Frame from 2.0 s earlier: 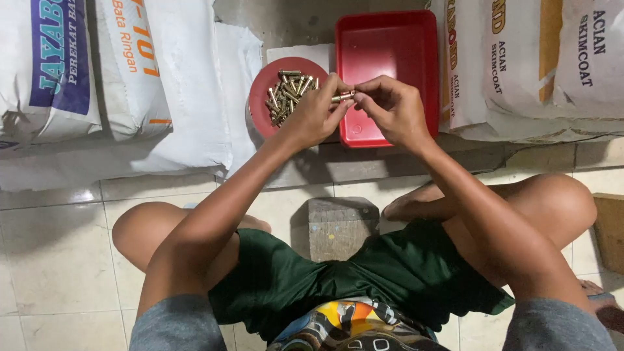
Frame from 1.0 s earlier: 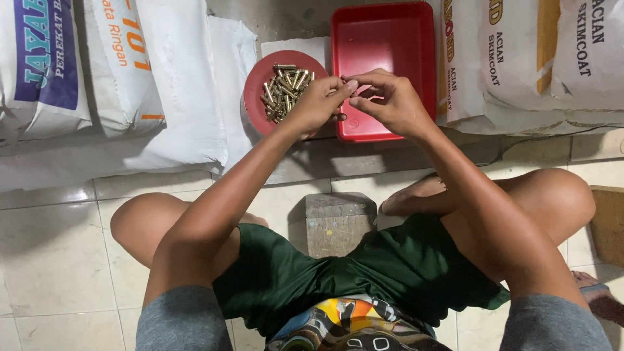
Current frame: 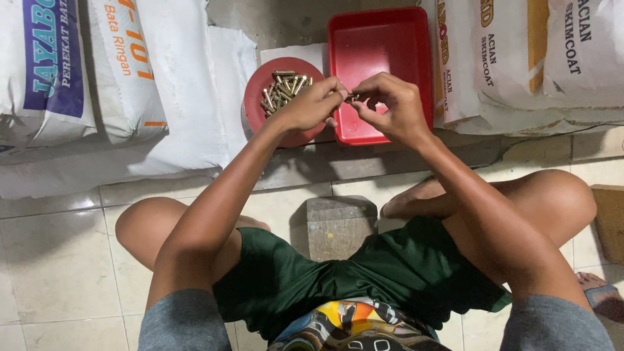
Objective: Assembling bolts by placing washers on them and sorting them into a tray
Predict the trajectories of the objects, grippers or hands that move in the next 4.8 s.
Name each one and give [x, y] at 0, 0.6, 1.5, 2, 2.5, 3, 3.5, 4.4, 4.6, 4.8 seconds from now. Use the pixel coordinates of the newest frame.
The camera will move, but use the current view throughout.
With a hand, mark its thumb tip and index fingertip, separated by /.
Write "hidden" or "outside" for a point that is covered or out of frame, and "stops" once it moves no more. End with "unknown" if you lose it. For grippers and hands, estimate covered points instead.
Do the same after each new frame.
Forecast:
brass anchor bolt sleeve: [349, 98] [340, 98] [363, 88] [367, 58] stops
small brass nut: [356, 98] [340, 85] stops
brass washer: hidden [358, 102] [362, 79] stops
brass anchor bolt: hidden hidden hidden hidden hidden hidden [287, 107] [322, 104] [323, 97] [324, 95]
left hand: [344, 93]/[347, 98] [351, 101]/[350, 100] [348, 89]/[354, 82] [324, 90]/[332, 76] [291, 103]/[293, 94] [279, 114]/[282, 103] [284, 105]/[284, 103] [332, 104]/[334, 97] [332, 96]/[335, 99] [337, 94]/[336, 90]
right hand: [356, 102]/[354, 90] [362, 103]/[362, 97] [376, 88]/[376, 82] [385, 86]/[385, 74] [317, 112]/[309, 105] [293, 117]/[294, 109] [290, 116]/[295, 110] [339, 101]/[338, 100] [341, 100]/[338, 90] [344, 92]/[341, 94]

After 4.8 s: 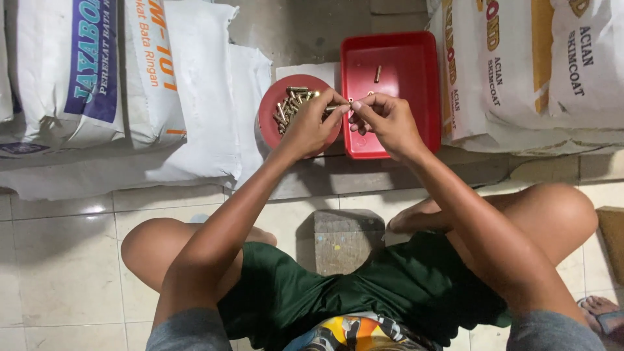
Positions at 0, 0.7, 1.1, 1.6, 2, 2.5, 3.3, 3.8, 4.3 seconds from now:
right hand: [356, 105]/[353, 107] [356, 108]/[353, 97] [352, 118]/[358, 105] [357, 110]/[357, 96] [358, 108]/[354, 100] [356, 112]/[354, 95] [358, 110]/[359, 88] [359, 108]/[359, 97] [361, 106]/[356, 94]

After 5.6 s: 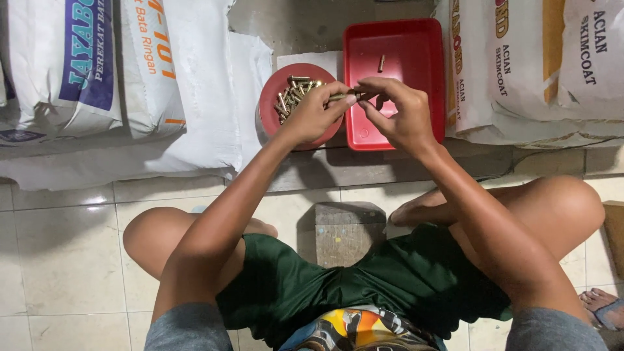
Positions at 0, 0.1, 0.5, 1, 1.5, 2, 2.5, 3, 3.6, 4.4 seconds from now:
brass anchor bolt: [343, 95] [344, 91] [349, 98] [354, 98] [349, 96] [346, 95] [348, 95] [333, 87] [350, 103] [356, 93]
left hand: [355, 97]/[360, 97] [355, 96]/[358, 85] [352, 106]/[353, 99] [353, 95]/[357, 104] [350, 104]/[354, 96] [353, 102]/[353, 93] [355, 103]/[356, 92] [341, 85]/[343, 84] [367, 101]/[367, 98] [363, 91]/[367, 91]
right hand: [362, 101]/[360, 83] [361, 94]/[365, 73] [358, 94]/[358, 105] [362, 102]/[360, 94] [360, 100]/[359, 111] [356, 102]/[355, 97] [359, 100]/[362, 87] [365, 98]/[369, 77] [378, 99]/[380, 89] [376, 94]/[371, 85]

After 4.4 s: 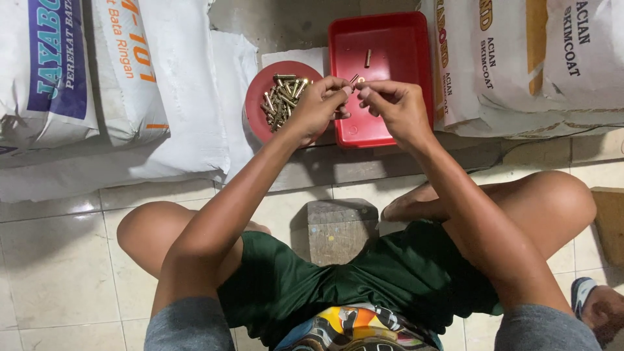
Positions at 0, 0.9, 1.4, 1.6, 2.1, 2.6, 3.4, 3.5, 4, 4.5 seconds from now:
brass anchor bolt: [343, 90] [349, 86] [362, 87] stops
brass washer: [357, 87] [379, 82] [351, 78] [341, 77] stops
brass anchor bolt: hidden hidden hidden hidden hidden hidden hidden [300, 106] [323, 88] [331, 97]
left hand: [350, 88]/[353, 88] [345, 78]/[355, 85] [349, 86]/[355, 75] [347, 88]/[354, 81] [341, 88]/[342, 69] [285, 87]/[291, 83] [295, 121]/[296, 110] [296, 107]/[298, 99] [331, 88]/[337, 89] [340, 99]/[344, 96]
right hand: [362, 91]/[357, 82] [382, 87]/[382, 75] [374, 88]/[371, 82] [379, 91]/[376, 85] [394, 83]/[393, 74] [322, 109]/[317, 103] [311, 113]/[305, 108] [310, 111]/[302, 101] [334, 103]/[337, 96] [349, 87]/[348, 91]

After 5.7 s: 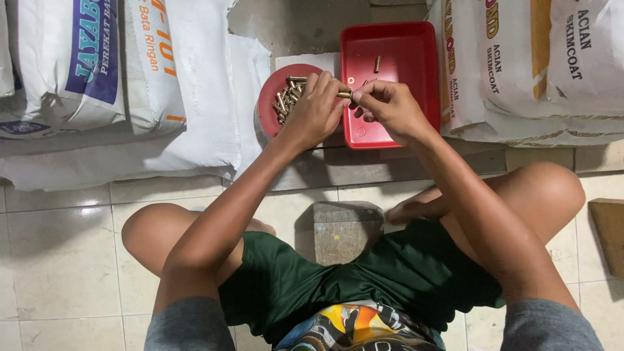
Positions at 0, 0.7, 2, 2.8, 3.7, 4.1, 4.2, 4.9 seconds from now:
left hand: [349, 103]/[346, 93] [349, 100]/[349, 90] [347, 99]/[348, 91] [347, 99]/[348, 92] [346, 101]/[347, 87] [348, 93]/[354, 89] [351, 92]/[355, 83] [347, 100]/[347, 93]
right hand: [357, 96]/[355, 96] [353, 95]/[353, 90] [358, 94]/[354, 96] [355, 92]/[351, 94] [351, 100]/[353, 88] [353, 97]/[354, 78] [355, 92]/[359, 71] [357, 91]/[353, 95]

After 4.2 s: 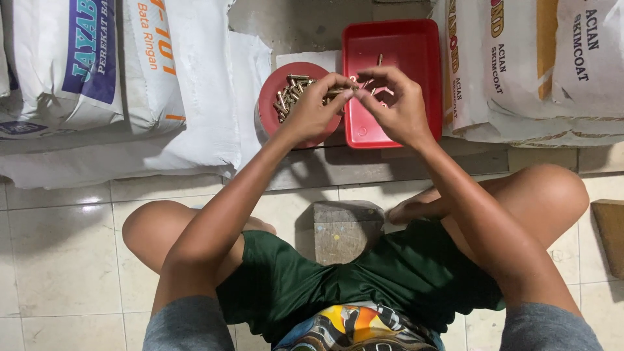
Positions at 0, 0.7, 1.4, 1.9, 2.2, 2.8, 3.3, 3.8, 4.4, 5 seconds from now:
brass anchor bolt: [340, 91] [343, 93] [344, 94] [343, 92] [337, 90] [339, 95] [342, 95] [339, 96] [342, 93] [357, 92]
small brass nut: hidden hidden hidden [355, 92] [352, 89] [353, 92] [354, 96] [359, 89] [356, 73] [352, 55]
left hand: [352, 92]/[356, 82] [348, 100]/[348, 92] [348, 103]/[347, 95] [350, 98]/[351, 88] [347, 96]/[348, 85] [346, 96]/[349, 88] [346, 104]/[350, 94] [335, 93]/[344, 98] [355, 92]/[359, 92] [359, 93]/[363, 105]
right hand: [356, 92]/[361, 70] [358, 91]/[354, 94] [355, 100]/[353, 93] [353, 97]/[354, 87] [355, 94]/[354, 81] [353, 98]/[352, 92] [356, 93]/[355, 107] [360, 93]/[358, 84] [373, 89]/[374, 83] [361, 104]/[358, 82]

